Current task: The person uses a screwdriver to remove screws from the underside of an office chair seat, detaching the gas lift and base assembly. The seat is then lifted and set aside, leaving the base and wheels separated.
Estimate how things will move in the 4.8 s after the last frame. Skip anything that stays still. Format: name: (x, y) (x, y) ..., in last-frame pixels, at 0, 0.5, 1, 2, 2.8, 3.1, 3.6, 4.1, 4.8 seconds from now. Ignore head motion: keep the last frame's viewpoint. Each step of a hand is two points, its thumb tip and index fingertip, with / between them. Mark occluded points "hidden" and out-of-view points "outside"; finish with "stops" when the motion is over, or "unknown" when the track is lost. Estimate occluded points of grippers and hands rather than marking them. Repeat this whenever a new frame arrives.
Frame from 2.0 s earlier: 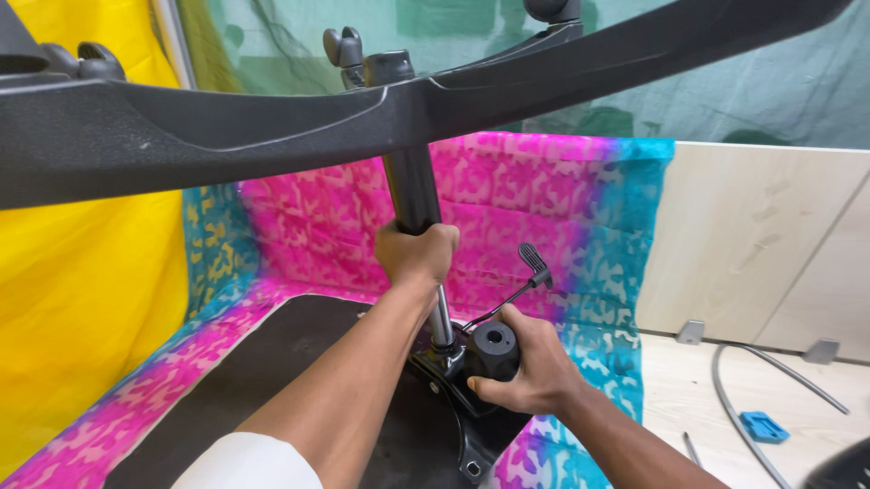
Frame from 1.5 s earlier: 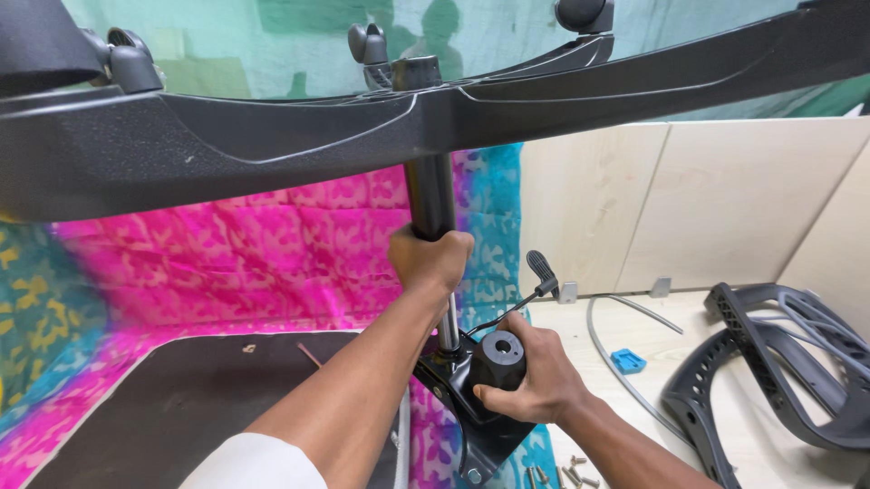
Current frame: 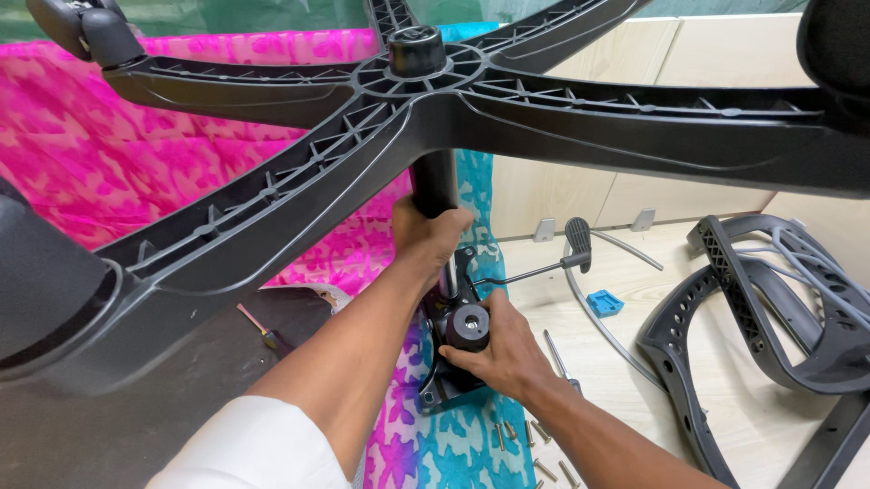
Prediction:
black five-wheel chair base with gas lift and mounting plate: (426, 122) (445, 130) (460, 103) (530, 135) (509, 157) (517, 167) (529, 173) stops
chair seat with black underside and white edge: (143, 407) (143, 407) (143, 407) (143, 407) (143, 407) (143, 407) (143, 407) (143, 407) outside
black-handled screwdriver with silver shaft: (564, 372) (564, 372) (564, 372) (564, 372) (621, 430) (615, 415) (606, 393) (591, 403) (567, 419)
left hand: (466, 216)/(458, 215) (472, 226)/(459, 208) (469, 213)/(451, 203) (560, 228)/(518, 221) (548, 233)/(510, 229) (543, 242)/(516, 226) (511, 291)/(488, 272) (386, 356)/(383, 342) outside
right hand: (444, 352)/(481, 312) (446, 359)/(481, 317) (477, 350)/(503, 310) (574, 378)/(606, 357) (622, 441)/(636, 431) (616, 421)/(628, 400) (596, 408)/(611, 393) (545, 396)/(543, 383) (331, 408)/(342, 384)

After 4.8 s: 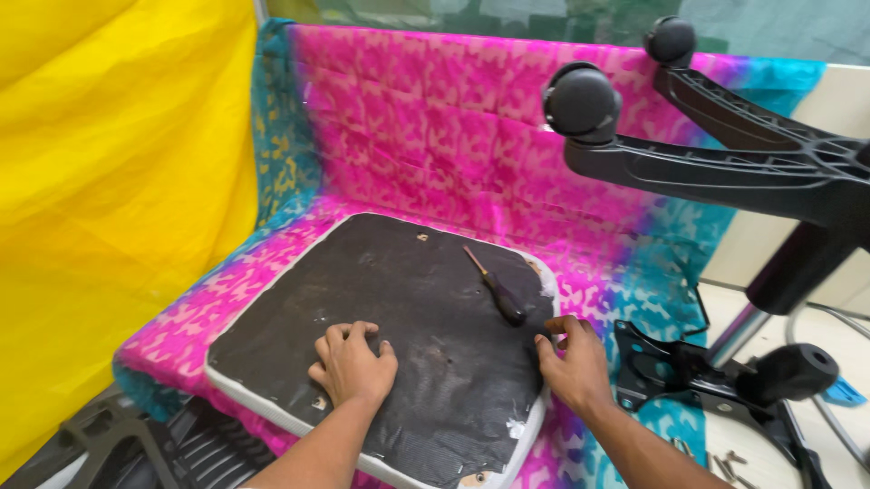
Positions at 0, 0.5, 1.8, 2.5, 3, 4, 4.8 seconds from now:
chair seat with black underside and white edge: (394, 340) (388, 352) (408, 325) (400, 336) (389, 330) (399, 321) (403, 322)
black-handled screwdriver with brass-colored shaft: (496, 288) (498, 284) (518, 257) (497, 250) (488, 238) (397, 302) (384, 310)
black plastic chair armrest: (129, 448) (129, 448) (129, 448) (129, 448) (129, 448) (129, 448) outside
left hand: (386, 348)/(375, 333) (305, 363)/(215, 376) (290, 349)/(265, 390) (281, 346)/(254, 365) (274, 356)/(252, 373) (308, 375)/(283, 395) outside
right hand: (540, 338)/(552, 325) (500, 318)/(519, 298) (527, 278)/(536, 276) (508, 275)/(520, 272) (498, 265)/(511, 257) (415, 321)/(427, 308) (405, 339)/(418, 321)

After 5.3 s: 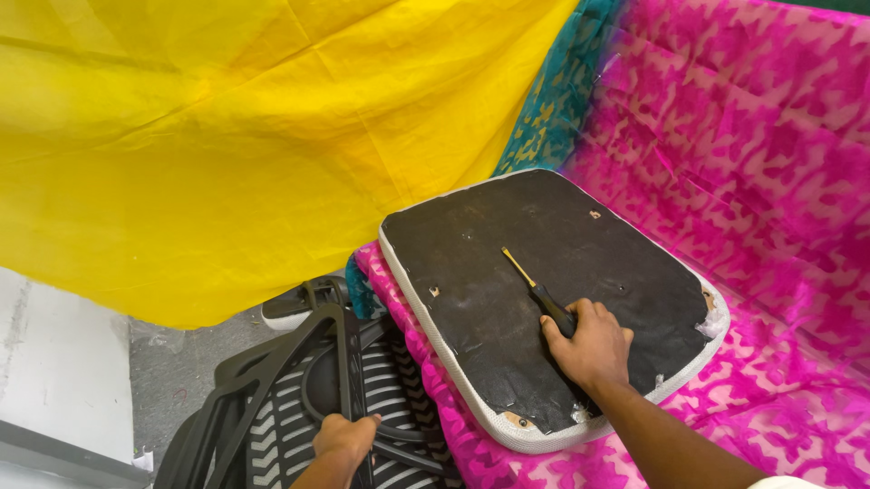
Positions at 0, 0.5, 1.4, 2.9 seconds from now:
black plastic chair armrest: (296, 387) (294, 382) (328, 357) (272, 363)
left hand: (371, 421)/(354, 435) (366, 406)/(344, 408) (387, 402)/(363, 373) (301, 347)/(301, 359)

